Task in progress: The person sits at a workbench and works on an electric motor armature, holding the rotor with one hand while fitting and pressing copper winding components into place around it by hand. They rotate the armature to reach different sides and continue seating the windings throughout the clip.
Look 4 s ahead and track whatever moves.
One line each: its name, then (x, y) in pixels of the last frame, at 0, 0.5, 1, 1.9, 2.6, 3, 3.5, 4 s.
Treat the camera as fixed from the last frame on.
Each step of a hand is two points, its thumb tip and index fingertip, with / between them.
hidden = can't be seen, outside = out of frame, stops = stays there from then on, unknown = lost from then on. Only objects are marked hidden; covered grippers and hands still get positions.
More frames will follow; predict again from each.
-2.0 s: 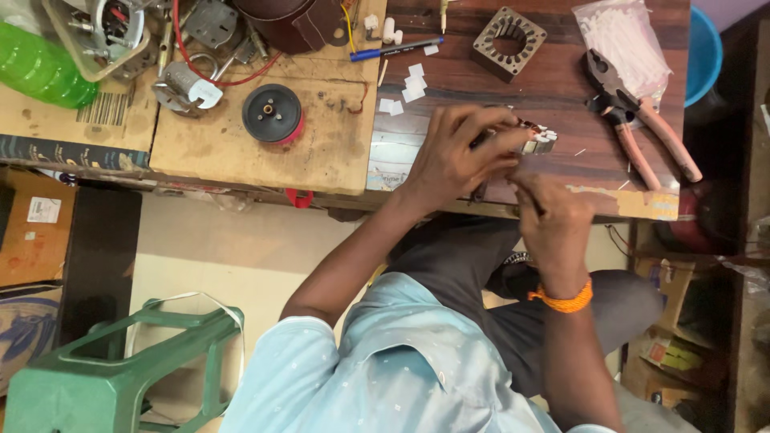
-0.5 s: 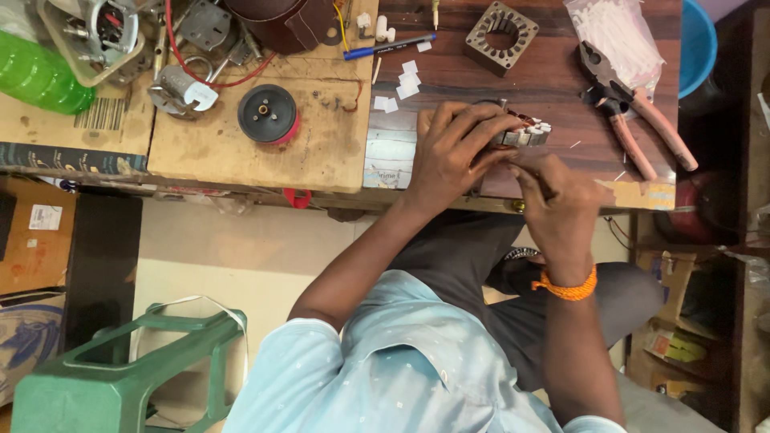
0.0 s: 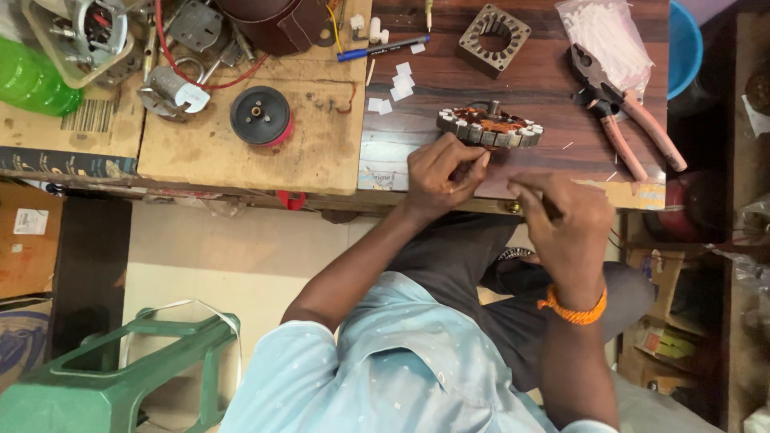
round motor armature with copper windings: (490, 126) (467, 115) (498, 110) (487, 118) (483, 122) (500, 118) stops
left hand: (486, 153)/(477, 155) (463, 138)/(456, 146) (509, 138)/(515, 103) (483, 148)/(476, 145) (482, 146)/(472, 151) (504, 143)/(514, 106) (506, 146)/(516, 110) (506, 150)/(519, 110)
right hand: (516, 185)/(521, 177) (492, 95)/(502, 93) (544, 149)/(547, 143) (509, 131)/(515, 128) (519, 81)/(523, 79) (565, 152)/(565, 148) (559, 139)/(562, 138) (501, 178)/(502, 169)

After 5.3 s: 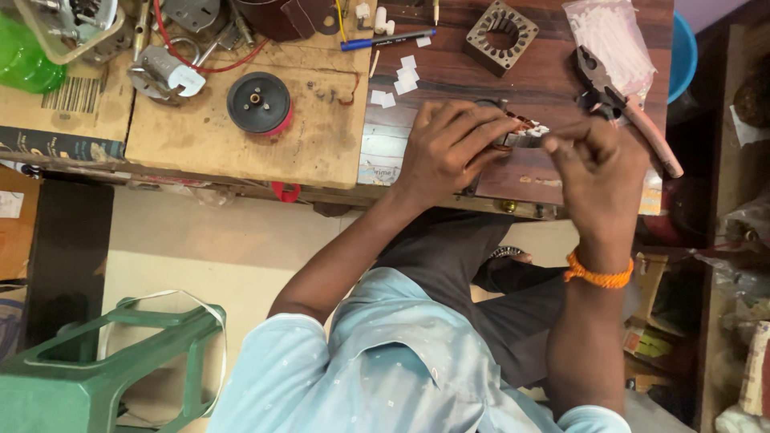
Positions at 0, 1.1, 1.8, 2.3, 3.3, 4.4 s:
round motor armature with copper windings: (504, 126) (483, 127) (507, 129) (499, 128) (501, 123) (492, 127)
left hand: (502, 152)/(516, 119) (487, 152)/(478, 157) (503, 157)/(515, 121) (490, 172)/(505, 156) (508, 159)/(512, 131) (487, 151)/(477, 155)
right hand: (551, 143)/(555, 144) (505, 120)/(512, 120) (548, 170)/(552, 166) (499, 190)/(503, 185) (574, 121)/(574, 116) (506, 133)/(515, 128)

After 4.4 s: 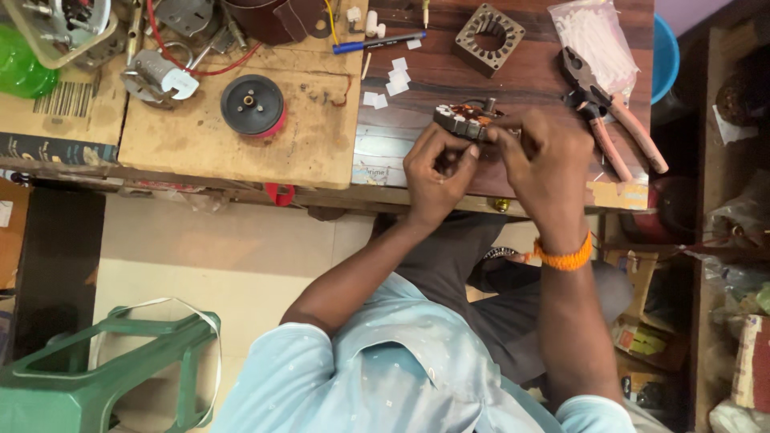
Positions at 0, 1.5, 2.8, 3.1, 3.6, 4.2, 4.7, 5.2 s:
left hand: (474, 148)/(465, 152) (484, 161)/(504, 141) (489, 148)/(500, 111) (476, 168)/(493, 151) (473, 145)/(464, 145) (475, 143)/(464, 144) (492, 146)/(502, 113) (485, 153)/(506, 120)
right hand: (491, 130)/(500, 124) (486, 176)/(488, 171) (509, 156)/(514, 150) (496, 175)/(501, 171) (504, 132)/(512, 131) (498, 88)/(503, 81) (528, 153)/(534, 147) (500, 161)/(504, 158)

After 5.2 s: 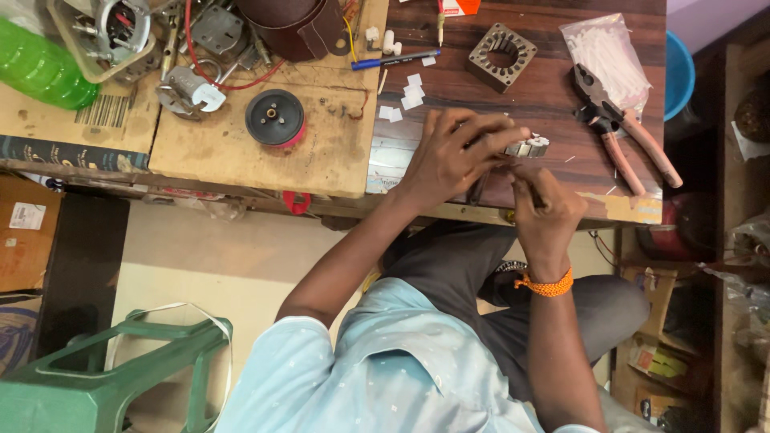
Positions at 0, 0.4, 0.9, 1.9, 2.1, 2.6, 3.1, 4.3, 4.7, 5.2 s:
round motor armature with copper windings: (502, 140) (495, 137) (485, 135) (506, 140) (504, 140) (498, 139) (491, 138) (500, 139) (489, 139) (503, 138)
left hand: (499, 166)/(519, 135) (495, 167)/(488, 162) (488, 158)/(477, 162) (499, 164)/(520, 132) (499, 165)/(519, 131) (500, 174)/(493, 168) (493, 161)/(480, 164) (503, 179)/(503, 170) (490, 161)/(482, 165) (511, 166)/(512, 137)
right hand: (513, 174)/(517, 171) (514, 193)/(516, 187) (510, 120)/(515, 116) (553, 178)/(556, 175) (524, 186)/(524, 181) (521, 205)/(525, 196) (516, 117)/(524, 116) (529, 214)/(531, 205) (508, 126)/(516, 125) (554, 134)/(562, 138)

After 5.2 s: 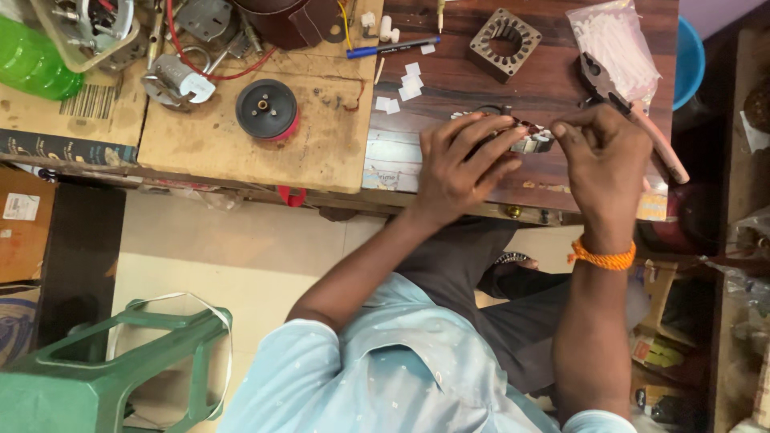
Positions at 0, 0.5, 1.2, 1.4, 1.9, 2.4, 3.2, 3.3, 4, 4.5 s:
round motor armature with copper windings: (504, 132) (508, 136) (488, 133) (486, 132) (503, 134) (499, 134) (492, 134) (495, 134) stops
left hand: (512, 161)/(514, 132) (508, 165)/(518, 135) (488, 165)/(482, 169) (485, 159)/(481, 164) (512, 161)/(523, 130) (489, 178)/(503, 165) (489, 158)/(479, 162) (494, 160)/(488, 162) (503, 177)/(520, 154) (493, 178)/(502, 166)
right hand: (558, 127)/(566, 131) (507, 182)/(511, 175) (506, 145)/(515, 139) (506, 116)/(515, 113) (561, 156)/(566, 158) (499, 200)/(503, 193) (530, 118)/(534, 118) (541, 116)/(544, 120) (505, 184)/(511, 182) (507, 203)/(509, 195)

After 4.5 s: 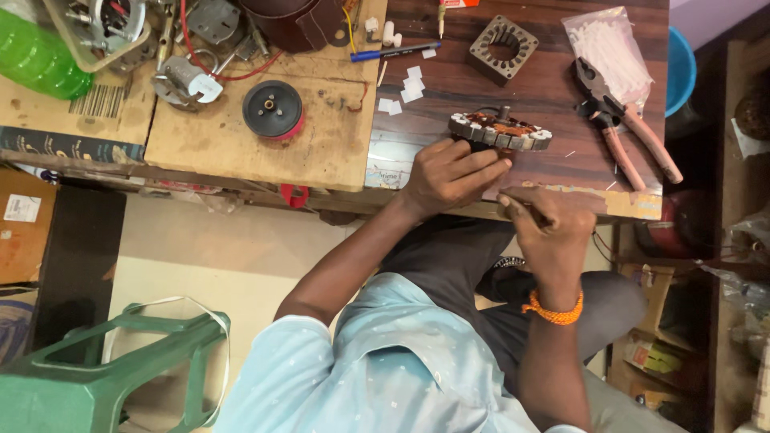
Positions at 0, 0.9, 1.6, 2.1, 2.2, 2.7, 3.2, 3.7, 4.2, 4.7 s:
left hand: (495, 173)/(503, 161) (507, 163)/(498, 157) (515, 166)/(520, 132) (492, 165)/(487, 164) (489, 160)/(480, 162) (488, 156)/(478, 161) (506, 161)/(524, 130) (490, 177)/(507, 164) (485, 158)/(475, 163) (510, 160)/(521, 131)
right hand: (509, 197)/(510, 189) (541, 114)/(549, 116) (507, 180)/(514, 176) (514, 183)/(521, 179) (508, 156)/(518, 153) (519, 96)/(528, 96) (566, 171)/(564, 161) (505, 201)/(503, 191) (502, 127)/(511, 126) (557, 124)/(561, 129)

